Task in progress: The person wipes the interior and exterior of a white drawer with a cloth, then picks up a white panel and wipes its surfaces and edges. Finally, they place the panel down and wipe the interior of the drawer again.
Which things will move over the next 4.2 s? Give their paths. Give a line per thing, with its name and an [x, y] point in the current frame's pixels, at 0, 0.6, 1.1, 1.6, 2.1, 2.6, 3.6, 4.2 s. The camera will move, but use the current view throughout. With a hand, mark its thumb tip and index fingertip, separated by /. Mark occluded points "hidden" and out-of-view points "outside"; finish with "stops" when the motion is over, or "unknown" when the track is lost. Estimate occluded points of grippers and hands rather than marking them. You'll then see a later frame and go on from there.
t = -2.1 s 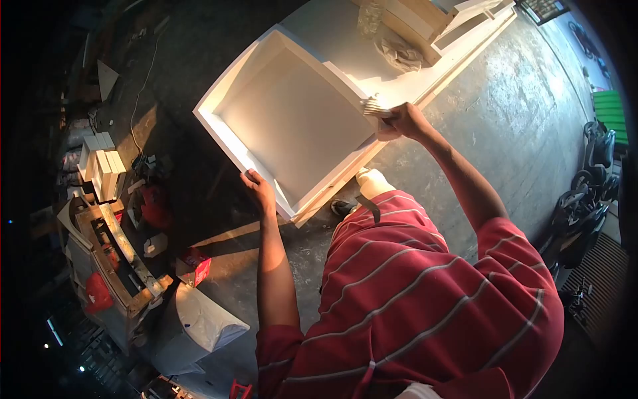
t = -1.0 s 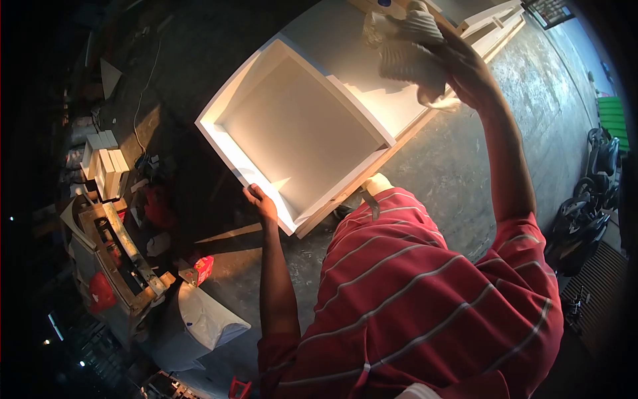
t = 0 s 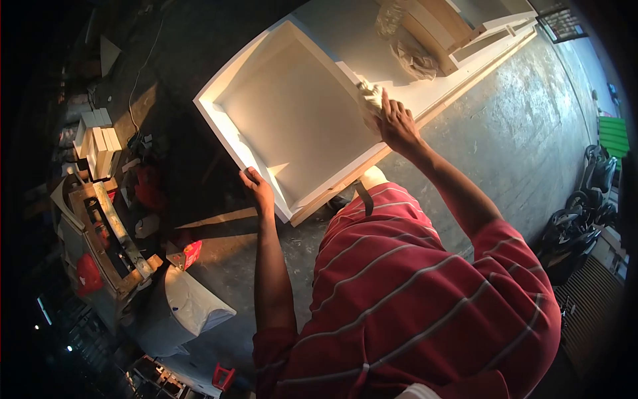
cream striped cloth: [370, 102] [314, 42] [347, 81] [390, 31] [387, 23] [350, 75] [384, 41] [375, 45]
right hand: [375, 115]/[385, 88] [318, 49]/[328, 28] [349, 83]/[355, 59] [404, 4]/[392, 11] [396, 10]/[390, 12] [355, 82]/[360, 67] [388, 12]/[384, 20] [380, 16]/[374, 29]

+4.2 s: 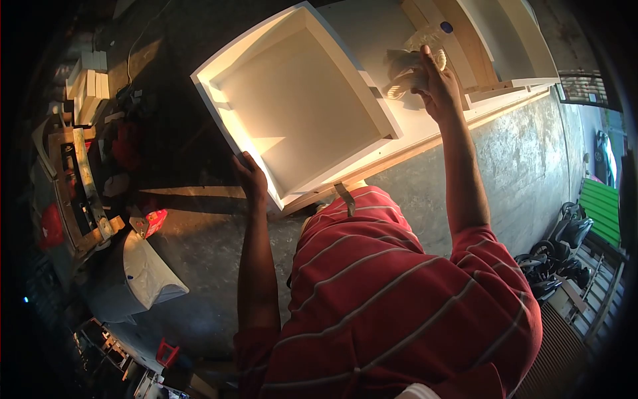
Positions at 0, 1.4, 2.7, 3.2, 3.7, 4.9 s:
cream striped cloth: [411, 70] [381, 81] [374, 84] [376, 88] [376, 85] [196, 63]
right hand: [427, 45]/[414, 54] [375, 95]/[375, 78] [372, 80]/[373, 80] [377, 85]/[379, 92] [376, 83]/[378, 87] [196, 74]/[199, 62]

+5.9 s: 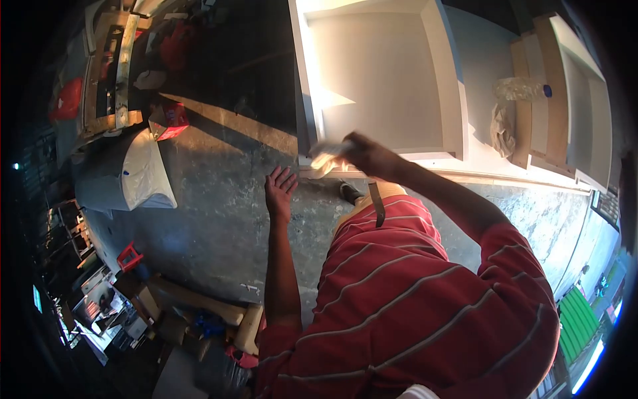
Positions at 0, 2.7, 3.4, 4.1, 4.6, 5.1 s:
cream striped cloth: [327, 157] [376, 21] [386, 134] [396, 135] [408, 67] [340, 68]
left hand: [266, 172]/[279, 162] [318, 120]/[309, 112] [317, 115]/[309, 114] stops
right hand: [346, 158]/[338, 151] [378, 29]/[381, 23] [392, 140]/[386, 136] [400, 142]/[403, 135] [417, 72]/[413, 68] [348, 73]/[342, 67]

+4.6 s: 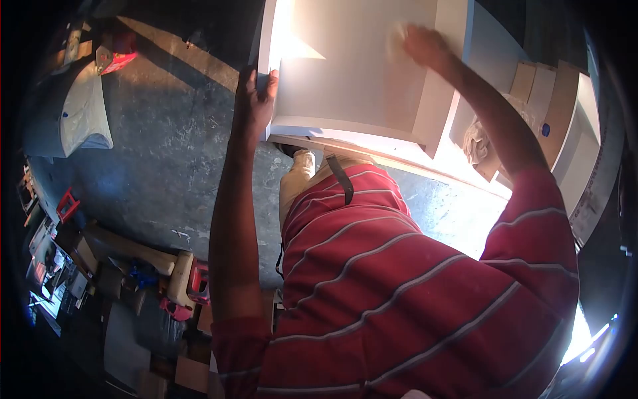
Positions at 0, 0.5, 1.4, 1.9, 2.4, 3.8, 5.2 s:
white wooden drawer: [359, 54] [359, 54] [359, 54] [359, 54] [359, 54] [364, 36] [389, 65]
cream striped cloth: [401, 40] [320, 18] [375, 109] [298, 98] [341, 102] [410, 92] hidden
left hand: [278, 67]/[268, 67] [277, 67]/[265, 62] [276, 67]/[266, 66] [276, 67]/[267, 61] [276, 68]/[268, 60] [279, 67]/[266, 63] [100, 87]/[99, 8]
right hand: [409, 48]/[407, 42] [329, 26]/[323, 17] [387, 121]/[379, 109] [307, 112]/[302, 111] [355, 114]/[338, 110] [413, 109]/[415, 101] unknown

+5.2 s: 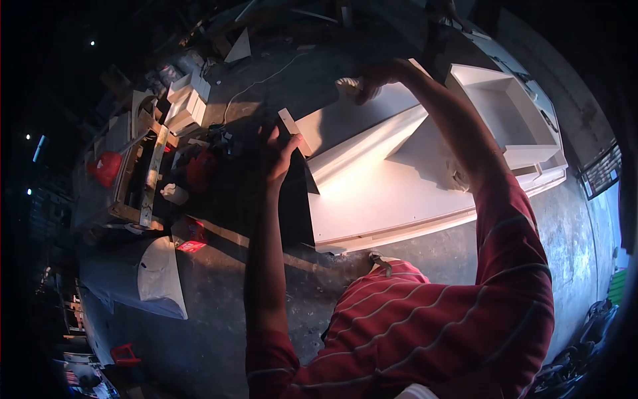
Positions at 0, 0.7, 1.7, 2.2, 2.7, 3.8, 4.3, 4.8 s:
white wooden drawer: [354, 148] [351, 113] [342, 121] [348, 118] [348, 116] hidden [345, 119] hidden
cream striped cloth: [349, 88] [292, 92] [382, 48] [285, 94] [320, 84] hidden [377, 32] hidden
left hand: [302, 136]/[292, 129] [279, 114]/[273, 107] [275, 109]/[279, 103] [275, 111]/[274, 104] [278, 105]/[281, 105] unknown
right hand: [360, 104]/[355, 97] [297, 96]/[292, 79] [376, 62]/[365, 49] [298, 101]/[288, 85] [340, 92]/[333, 78] unknown

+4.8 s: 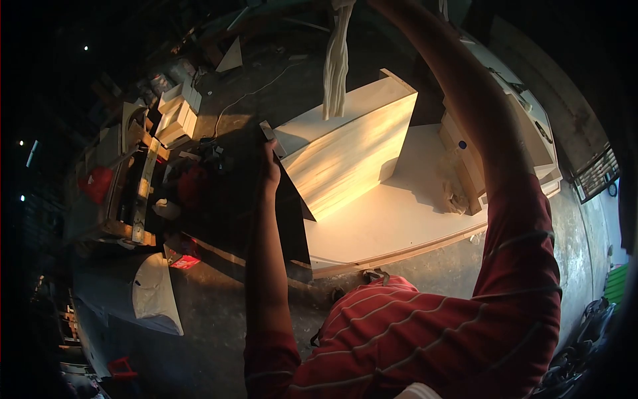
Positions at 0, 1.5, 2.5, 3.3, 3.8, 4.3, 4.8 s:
white wooden drawer: hidden [337, 154] [339, 158] [345, 151] [331, 172] [346, 171] [339, 166]
cream striped cloth: hidden [380, 74] [343, 99] [354, 87] [371, 111] [383, 129] [416, 169]

